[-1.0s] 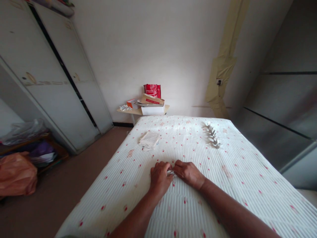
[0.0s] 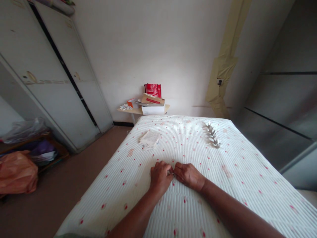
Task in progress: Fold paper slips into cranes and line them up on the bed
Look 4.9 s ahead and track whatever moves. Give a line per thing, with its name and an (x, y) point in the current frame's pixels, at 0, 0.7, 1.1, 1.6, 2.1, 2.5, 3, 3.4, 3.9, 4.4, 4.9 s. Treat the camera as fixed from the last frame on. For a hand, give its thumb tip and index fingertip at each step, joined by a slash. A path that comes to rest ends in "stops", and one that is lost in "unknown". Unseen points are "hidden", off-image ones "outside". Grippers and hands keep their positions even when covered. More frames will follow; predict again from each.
left hand: (170, 175)/(171, 173) (169, 177)/(172, 179) (170, 180)/(175, 178) (169, 179)/(174, 179) (169, 180)/(174, 178) (170, 179)/(174, 178) (169, 180)/(175, 178) (168, 180)/(174, 177) (170, 175)/(173, 177) (170, 175)/(171, 175) (170, 176)/(172, 173)
right hand: (175, 173)/(176, 175) (178, 178)/(179, 181) (185, 171)/(181, 170) (177, 171)/(176, 161) (186, 171)/(181, 159) (180, 173)/(177, 160) (182, 172)/(179, 159) (184, 173)/(179, 161) (178, 170)/(176, 170) (177, 171)/(174, 173) (177, 170)/(175, 169)

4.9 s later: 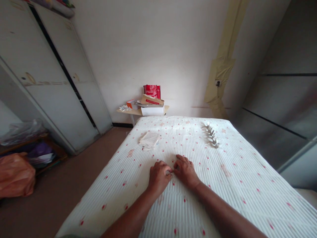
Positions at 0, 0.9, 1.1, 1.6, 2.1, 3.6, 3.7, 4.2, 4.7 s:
white folded paper slip: (172, 172) (173, 174) (175, 175) (175, 174) (176, 174) (177, 169) (178, 169) (177, 169) (179, 168)
left hand: (170, 176)/(171, 174) (172, 179)/(175, 171) (173, 182)/(175, 171) (173, 187)/(175, 171) (172, 179)/(176, 173) (172, 169)/(173, 166) (172, 169)/(175, 170) (174, 171)/(177, 173) (173, 174)/(178, 172)
right hand: (177, 170)/(175, 170) (180, 176)/(174, 172) (181, 177)/(175, 171) (183, 186)/(176, 172) (185, 184)/(177, 176) (186, 168)/(181, 165) (188, 168)/(183, 166) (179, 166)/(178, 166) (184, 165)/(182, 164)

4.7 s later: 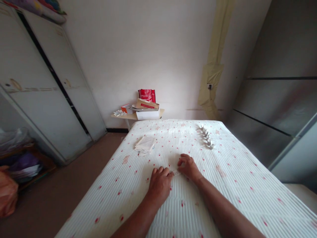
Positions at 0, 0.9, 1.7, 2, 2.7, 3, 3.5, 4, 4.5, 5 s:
left hand: (170, 179)/(174, 176) (171, 183)/(175, 178) (170, 185)/(175, 177) (167, 184)/(171, 181) (168, 171)/(169, 170) (167, 171)/(168, 171) (165, 173)/(166, 172) (165, 173)/(167, 173) (163, 175)/(172, 174) (163, 179)/(173, 174)
right hand: (181, 168)/(178, 167) (182, 166)/(180, 164) (178, 173)/(176, 165) (181, 174)/(177, 166) (181, 174)/(177, 171) (180, 174)/(177, 171) (174, 170)/(175, 168) (178, 169)/(178, 166) (184, 172)/(179, 168) (179, 168)/(177, 169)

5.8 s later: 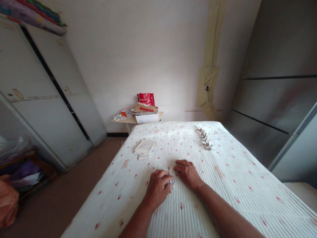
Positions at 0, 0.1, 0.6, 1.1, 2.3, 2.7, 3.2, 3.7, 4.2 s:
white folded paper slip: (172, 176) (172, 177) (172, 177) (172, 177) (171, 176) (172, 174) (172, 170) stops
left hand: (167, 185)/(175, 179) (165, 187)/(175, 178) (168, 186)/(175, 178) (166, 186)/(175, 177) (169, 180)/(173, 175) (169, 175)/(171, 177) (169, 172)/(169, 176) (168, 171)/(168, 174) (168, 171)/(168, 173)

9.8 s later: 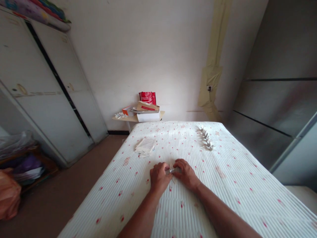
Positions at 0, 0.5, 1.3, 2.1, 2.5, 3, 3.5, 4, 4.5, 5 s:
left hand: (169, 174)/(169, 169) (169, 174)/(171, 173) (169, 169)/(169, 168) (172, 172)/(171, 167) (172, 169)/(170, 170) (169, 172)/(171, 171) (168, 183)/(174, 181) (170, 182)/(173, 183) (170, 176)/(171, 178) (170, 175)/(170, 176)
right hand: (177, 173)/(174, 169) (186, 173)/(180, 169) (174, 173)/(171, 163) (180, 165)/(176, 163) (178, 168)/(173, 168) (176, 175)/(177, 178) (175, 178)/(177, 182) (179, 177)/(176, 180) (178, 173)/(179, 179) (177, 173)/(177, 177)

